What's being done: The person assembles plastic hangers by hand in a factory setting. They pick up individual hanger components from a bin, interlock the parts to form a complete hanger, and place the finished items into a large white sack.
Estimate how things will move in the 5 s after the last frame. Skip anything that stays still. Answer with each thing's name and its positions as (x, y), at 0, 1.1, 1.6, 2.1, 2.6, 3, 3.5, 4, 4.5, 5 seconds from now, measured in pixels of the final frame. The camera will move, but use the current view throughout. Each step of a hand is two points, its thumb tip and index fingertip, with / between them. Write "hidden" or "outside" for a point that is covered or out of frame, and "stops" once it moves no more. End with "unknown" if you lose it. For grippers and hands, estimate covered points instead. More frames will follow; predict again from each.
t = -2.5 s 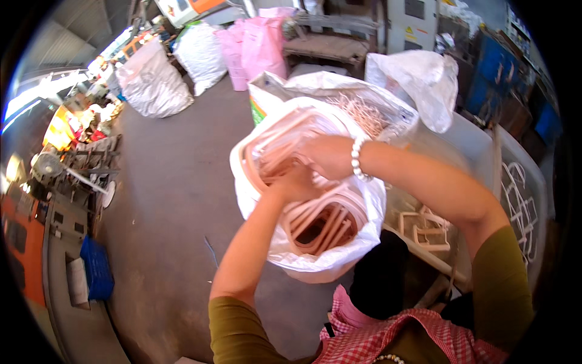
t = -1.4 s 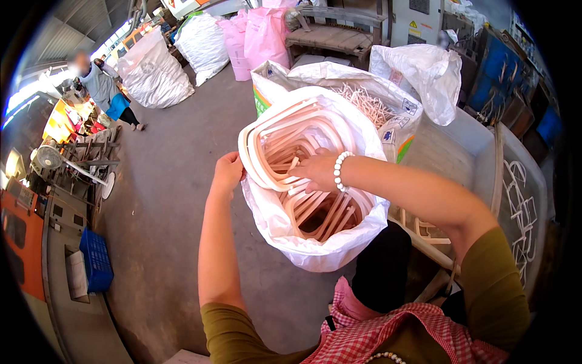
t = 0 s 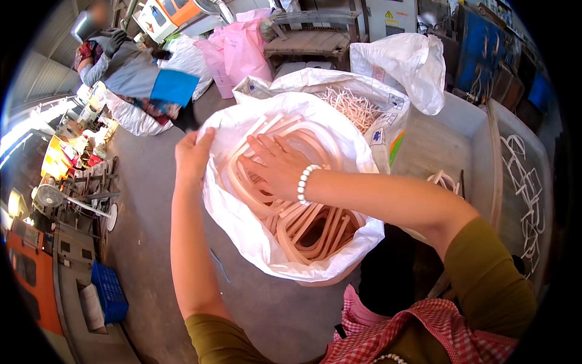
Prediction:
stack of pink U-shaped hanger parts: (273, 159) (283, 170) (277, 168) (273, 169) (282, 172) stops
left hand: (212, 131)/(213, 137) (283, 155)/(259, 134) (279, 151)/(257, 137) (303, 170)/(288, 136) (287, 284)/(271, 262) (354, 279)/(350, 261) (476, 241)/(477, 231) (435, 259)/(436, 249) (430, 264)/(434, 252) (431, 264)/(436, 252)
right hand: (257, 183)/(246, 158) (339, 122)/(342, 115) (367, 183)/(371, 158) (374, 220)/(373, 211) (373, 227)/(372, 220) (410, 219)/(411, 195) (447, 261)/(447, 253) (450, 286)/(448, 283) (444, 286)/(443, 282) (445, 290)/(444, 284)

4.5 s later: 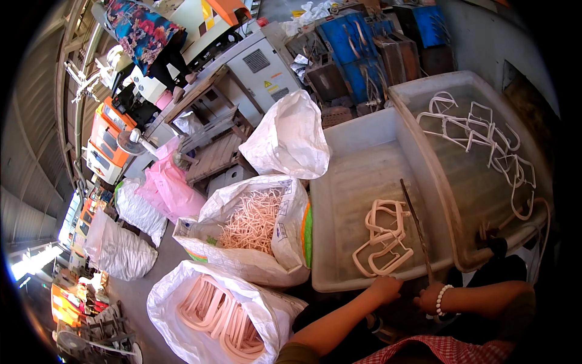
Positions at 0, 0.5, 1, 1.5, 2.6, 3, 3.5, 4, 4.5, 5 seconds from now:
bunch of pale pink U-shaped hanger parts: hidden hidden hidden hidden (371, 238) (399, 234) (345, 257) (330, 263) (344, 252) (362, 251)
tangled pink molded hanger frames: (387, 222) (387, 222) (387, 222) (387, 222) (387, 222) (387, 222) (387, 222) (387, 222) (404, 217) (405, 217)
left hand: (396, 297)/(396, 284) (398, 297)/(398, 283) (398, 293)/(396, 281) (340, 232)/(334, 229) (341, 229)/(330, 222) (339, 211)/(348, 219) (324, 216)/(338, 211) (311, 216)/(325, 210) (324, 218)/(334, 217) (343, 217)/(354, 216)
right hand: (421, 309)/(421, 303) (423, 311)/(423, 304) (425, 310)/(423, 304) (423, 298)/(421, 290) (373, 233)/(374, 239) (400, 180)/(378, 189) (386, 228)/(386, 225) (381, 280)/(387, 269) (405, 207)/(399, 208) (367, 276)/(365, 256)

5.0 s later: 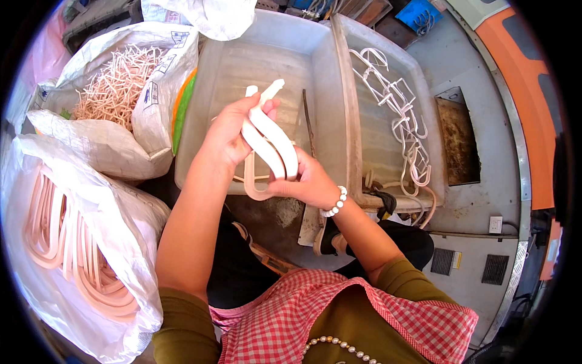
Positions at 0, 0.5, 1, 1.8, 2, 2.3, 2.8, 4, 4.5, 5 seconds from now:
bunch of pale pink U-shaped hanger parts: (268, 146) (271, 172) (294, 219) (303, 241) (306, 261) (303, 281) (285, 235) (291, 144) (273, 133) (260, 132)
tangled pink molded hanger frames: (309, 126) (310, 126) (312, 127) (278, 158) (277, 174) (297, 186) (334, 142) (321, 133) (404, 109) (368, 147)
thin branched plastic sprue: hidden hidden hidden hidden hidden hidden hidden (276, 82) (293, 93) (194, 116)
left hand: (254, 91)/(267, 96) (286, 109)/(297, 115) (333, 235)/(330, 232) (324, 266)/(325, 259) (314, 287)/(329, 278) (298, 311)/(313, 297) (263, 276)/(294, 259) (286, 140)/(279, 131) (290, 134)/(285, 133) (235, 76)/(257, 93)
right hand: (273, 182)/(272, 153) (338, 141)/(321, 139) (310, 115)/(310, 77) (297, 154)/(283, 115) (276, 157)/(254, 129) (259, 193)/(227, 176) (325, 104)/(324, 93) (359, 166)/(339, 175) (365, 122)/(373, 118) (436, 126)/(433, 128)

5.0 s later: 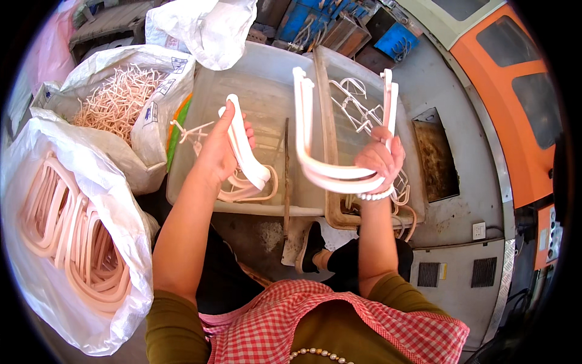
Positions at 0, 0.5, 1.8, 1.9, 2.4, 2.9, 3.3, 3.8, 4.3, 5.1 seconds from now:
bunch of pale pink U-shaped hanger parts: (246, 150) (272, 175) (243, 177) (243, 174) (240, 150) (230, 145) (243, 146) (228, 144) (205, 119) (199, 124)
pink molded hanger frame: (246, 187) (246, 187) (246, 187) (246, 187) (246, 187) (246, 187) (246, 187) (246, 187) (246, 187) (230, 166)
tangled pink molded hanger frames: (341, 164) (295, 184) hidden hidden hidden hidden hidden hidden hidden hidden
thin branched plastic sprue: (191, 133) (219, 124) (318, 89) (314, 86) (432, 87) hidden hidden hidden hidden hidden
left hand: (227, 101)/(245, 117) (256, 129)/(278, 131) (280, 223)/(285, 205) (278, 222)/(283, 205) (280, 192)/(283, 173) (280, 180)/(275, 157) (278, 170)/(281, 153) (282, 148)/(270, 132) (225, 86)/(216, 90) (225, 99)/(215, 102)
right hand: (398, 138)/(394, 139) (313, 153)/(293, 154) (308, 94)/(306, 105) (307, 92)/(309, 103) (417, 82)/(413, 81) (262, 44)/(263, 38) (327, 89)/(277, 93) (333, 112)/(302, 100) (255, 184)/(257, 182) (248, 173)/(248, 178)

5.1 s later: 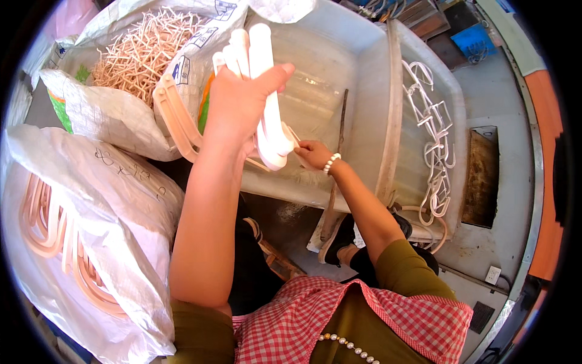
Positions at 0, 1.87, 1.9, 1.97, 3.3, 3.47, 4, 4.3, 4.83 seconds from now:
bunch of pale pink U-shaped hanger parts: (246, 100) (280, 152) (275, 144) (276, 142) (323, 176) (315, 170) (313, 167) (312, 172) (336, 188)
pink molded hanger frame: (277, 147) (457, 170) (460, 164) (466, 171) (459, 297) (449, 307) hidden hidden hidden
left hand: (291, 71)/(273, 70) (324, 175)/(320, 148) (326, 169)/(320, 144) (330, 154)/(324, 128) (358, 233)/(371, 186) (348, 236)/(363, 193) (351, 153)/(349, 139) (352, 148)/(345, 138) (355, 164)/(349, 153)
right hand: (295, 149)/(293, 153) (465, 151)/(456, 152) (474, 156)/(464, 154) (467, 160)/(456, 155) (406, 104)/(392, 107) (427, 105)/(416, 105) (387, 48)/(374, 9) (327, 174)/(316, 148) (347, 192)/(341, 168)

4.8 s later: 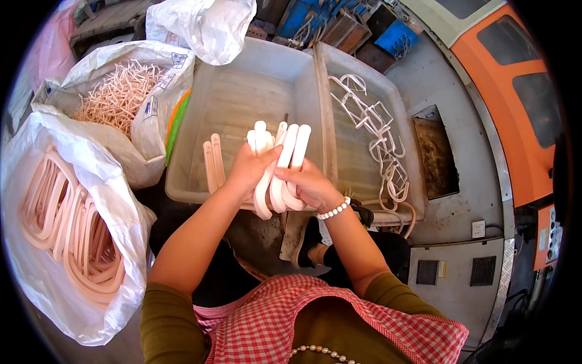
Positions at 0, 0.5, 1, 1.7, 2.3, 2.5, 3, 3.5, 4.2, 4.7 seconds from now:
white woven sack of pink hanger parts: (76, 226) (76, 226) (76, 226) (76, 226) (76, 226) (76, 226) (76, 226) (76, 226) (76, 226) (66, 258)
bunch of pale pink U-shaped hanger parts: (273, 171) (280, 177) (280, 193) (278, 197) (290, 174) (284, 180) (258, 166) (271, 180) (292, 171) hidden
left hand: (280, 147)/(277, 144) (295, 170)/(293, 153) (278, 185)/(283, 174) (295, 196)/(297, 194) (260, 139)/(309, 159) (258, 160)/(308, 167) (280, 145)/(286, 144) (308, 185)/(298, 166) (263, 286)/(233, 253) (134, 328)/(120, 318)
right hand: (280, 169)/(274, 157) (296, 171)/(287, 161) (301, 195)/(291, 185) (357, 153)/(352, 148) (305, 193)/(293, 189) (286, 193)/(276, 189) (315, 174)/(299, 161) (298, 192)/(287, 181) (340, 182)/(312, 150) (80, 349)/(39, 300)

